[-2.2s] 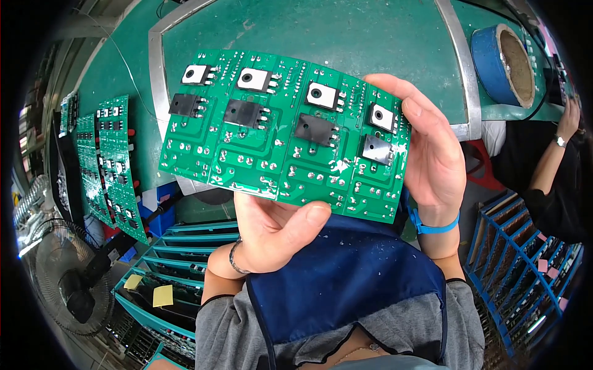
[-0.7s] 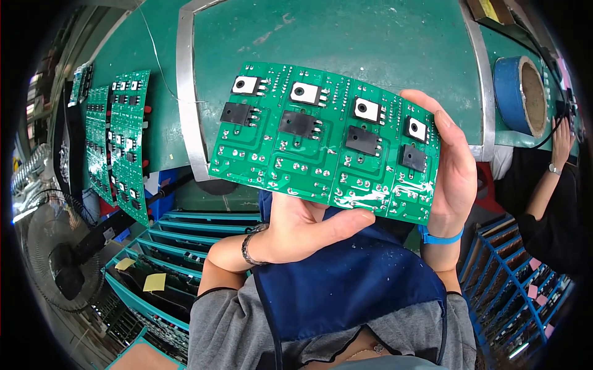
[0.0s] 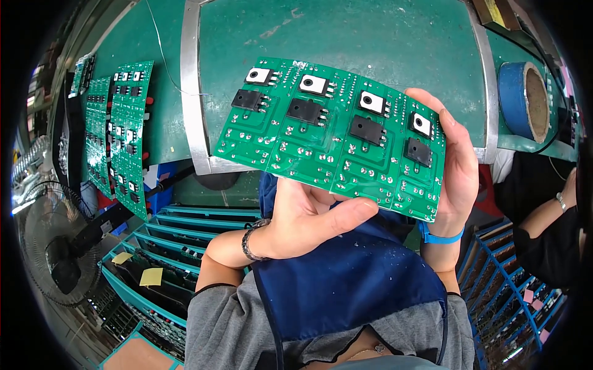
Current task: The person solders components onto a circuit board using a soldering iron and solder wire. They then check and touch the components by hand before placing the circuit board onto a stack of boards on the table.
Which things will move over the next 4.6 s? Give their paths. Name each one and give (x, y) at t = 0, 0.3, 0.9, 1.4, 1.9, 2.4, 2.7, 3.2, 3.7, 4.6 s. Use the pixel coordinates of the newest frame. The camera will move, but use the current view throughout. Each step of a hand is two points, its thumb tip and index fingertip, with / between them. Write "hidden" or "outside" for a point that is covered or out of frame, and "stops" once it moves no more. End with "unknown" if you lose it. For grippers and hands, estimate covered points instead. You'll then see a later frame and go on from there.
green circuit board with four pairs of transistors: (338, 134) (338, 134) (366, 141) (366, 139) (361, 135) (360, 133) (361, 136) (357, 132) (356, 135) (374, 155)
left hand: (365, 213)/(352, 145) (365, 209)/(351, 140) (373, 215)/(376, 177) (371, 210)/(373, 173) (372, 204)/(373, 164) (372, 198)/(373, 163) (373, 199)/(374, 170) (372, 203)/(372, 168) (371, 201)/(369, 153) (369, 229)/(374, 159)
right hand: (447, 112)/(404, 90) (447, 113)/(404, 91) (393, 162)/(390, 139) (378, 152)/(374, 138) (377, 146)/(378, 135) (384, 144)/(385, 130) (382, 151)/(380, 139) (389, 154)/(384, 145) (382, 165)/(373, 152) (357, 166)/(341, 122)

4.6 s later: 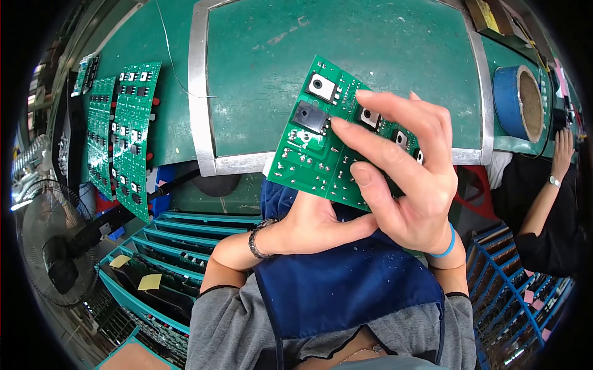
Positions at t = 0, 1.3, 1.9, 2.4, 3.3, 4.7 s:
left hand: (372, 229)/(376, 161) (379, 226)/(385, 176) (379, 234)/(383, 160) (378, 241)/(381, 159) (370, 236)/(385, 194) (372, 246)/(386, 187)
right hand: (362, 166)/(347, 124) (409, 142)/(397, 105) (402, 135)/(399, 109) (400, 135)/(394, 112) (404, 142)/(404, 110) (402, 137)/(393, 114)

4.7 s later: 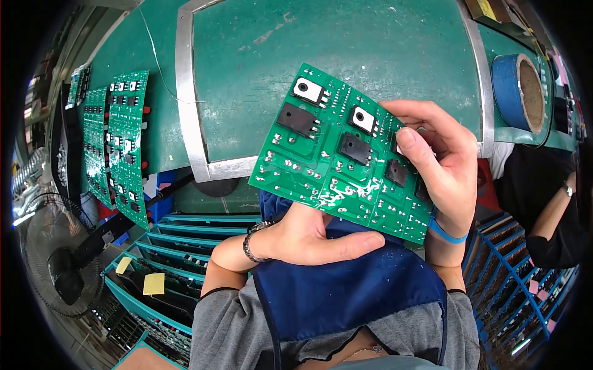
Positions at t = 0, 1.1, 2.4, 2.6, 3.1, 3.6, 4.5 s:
green circuit board with four pairs of transistors: (375, 166) (357, 163) (358, 161) (358, 158) (364, 156) (364, 153) (365, 150)
left hand: (369, 248)/(382, 187) (341, 222)/(357, 147) (345, 217)/(363, 148) (343, 213)/(362, 145) (348, 218)/(356, 156) (352, 217)/(357, 160) (359, 213)/(362, 165)
right hand: (397, 133)/(388, 109) (415, 161)/(398, 114) (404, 157)/(397, 108) (407, 158)/(401, 108) (383, 173)/(376, 147) (381, 161)/(378, 147) (386, 158)/(382, 149)

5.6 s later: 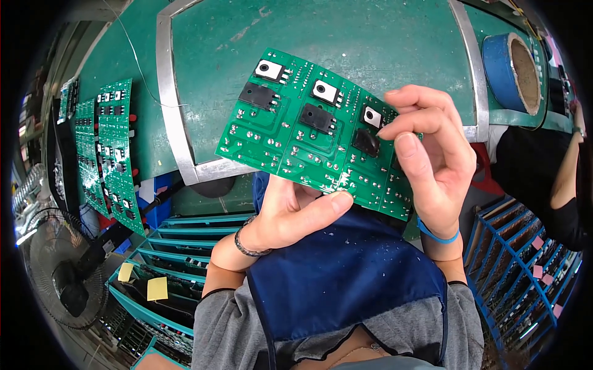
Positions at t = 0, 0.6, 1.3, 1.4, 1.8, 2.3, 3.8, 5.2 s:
green circuit board with four pairs of transistors: (342, 136) (329, 135) (318, 125) (316, 125) (308, 124) (294, 124) (281, 114) (138, 141)
left hand: (343, 202)/(337, 131) (310, 190)/(331, 120) (291, 184)/(324, 120) (288, 186)/(320, 119) (281, 195)/(310, 118) (276, 197)/(290, 113) (247, 163)/(274, 101) (143, 198)/(137, 155)
right hand: (395, 138)/(390, 128) (436, 128)/(423, 123) (427, 124)/(418, 119) (427, 123)/(417, 116) (424, 123)/(420, 102) (423, 117)/(416, 90) (428, 109)/(402, 89) (198, 147)/(103, 110)

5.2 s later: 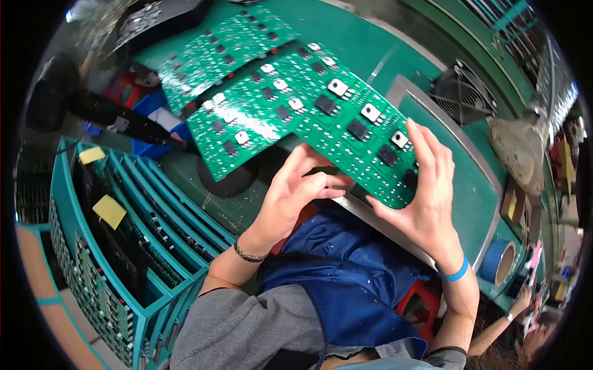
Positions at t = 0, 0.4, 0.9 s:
green circuit board with four pairs of transistors: (368, 145) (323, 71) (318, 54)
left hand: (323, 174)/(326, 136) (198, 156)/(180, 140) (210, 145)/(222, 132)
right hand: (383, 194)/(413, 123) (328, 116)/(359, 56) (319, 84)/(347, 44)

